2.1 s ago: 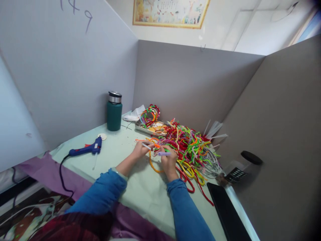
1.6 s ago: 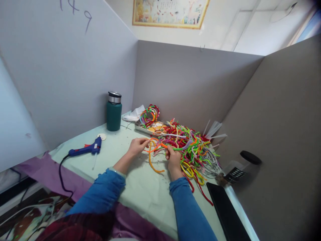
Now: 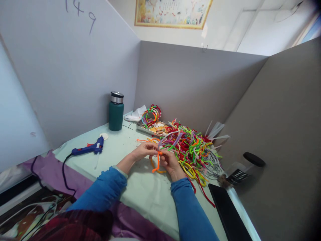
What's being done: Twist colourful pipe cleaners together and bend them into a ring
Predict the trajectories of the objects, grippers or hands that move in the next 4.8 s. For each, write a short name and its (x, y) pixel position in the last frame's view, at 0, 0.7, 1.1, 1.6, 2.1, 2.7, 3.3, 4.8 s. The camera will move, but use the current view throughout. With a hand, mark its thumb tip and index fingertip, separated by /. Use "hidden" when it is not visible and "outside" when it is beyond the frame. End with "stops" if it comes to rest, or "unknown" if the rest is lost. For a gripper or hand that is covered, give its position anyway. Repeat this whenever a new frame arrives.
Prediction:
left hand: (158, 153)/(159, 151) (157, 144)/(154, 146) (153, 145)/(151, 146) (155, 147)/(157, 145) (154, 146)/(158, 141) (155, 145)/(158, 143) (156, 145)/(155, 145) (156, 146)/(158, 148)
right hand: (161, 152)/(161, 154) (160, 148)/(160, 153) (159, 148)/(157, 154) (161, 147)/(160, 155) (163, 146)/(162, 156) stops

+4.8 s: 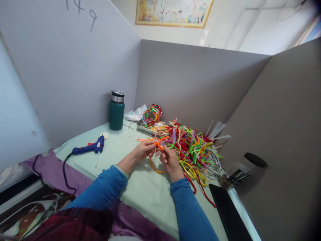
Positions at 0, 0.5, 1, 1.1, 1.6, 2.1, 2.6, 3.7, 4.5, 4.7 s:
left hand: (156, 145)/(158, 148) (156, 143)/(155, 147) (154, 142)/(152, 147) (152, 144)/(151, 147) (157, 144)/(158, 144) (153, 149)/(157, 147) (156, 144)/(155, 145) (156, 143)/(158, 143) (156, 142)/(155, 144) (156, 142)/(154, 143)
right hand: (165, 145)/(162, 153) (164, 146)/(162, 154) (160, 147)/(159, 154) (158, 149)/(157, 153) (165, 145)/(163, 154) (161, 149)/(160, 156) (163, 146)/(160, 152) (164, 146)/(162, 154) (162, 147)/(161, 153) (161, 146)/(159, 155)

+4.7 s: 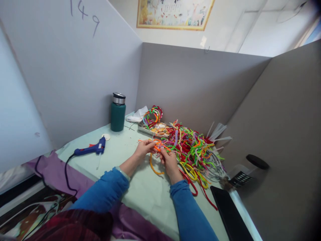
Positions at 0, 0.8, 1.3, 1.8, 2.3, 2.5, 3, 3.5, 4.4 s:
right hand: (162, 148)/(160, 157) (163, 148)/(161, 157) (167, 148)/(166, 158) (164, 149)/(163, 156) (164, 148)/(162, 156) (164, 147)/(162, 156) (162, 148)/(159, 154) (158, 151)/(158, 160) (164, 147)/(161, 156)

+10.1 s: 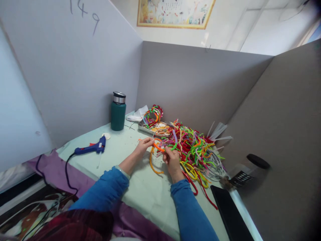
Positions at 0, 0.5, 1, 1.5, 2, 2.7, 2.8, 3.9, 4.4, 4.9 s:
left hand: (155, 141)/(154, 145) (154, 139)/(155, 142) (155, 142)/(158, 141) (155, 143)/(158, 144) (155, 143)/(155, 144) (154, 142)/(153, 141) (155, 140)/(155, 140) (154, 139)/(153, 146) (155, 144)/(159, 141) (155, 145)/(156, 144)
right hand: (166, 147)/(165, 158) (165, 148)/(164, 157) (167, 146)/(167, 157) (165, 148)/(165, 157) (164, 148)/(164, 158) (159, 150)/(159, 158) (163, 148)/(162, 157) stops

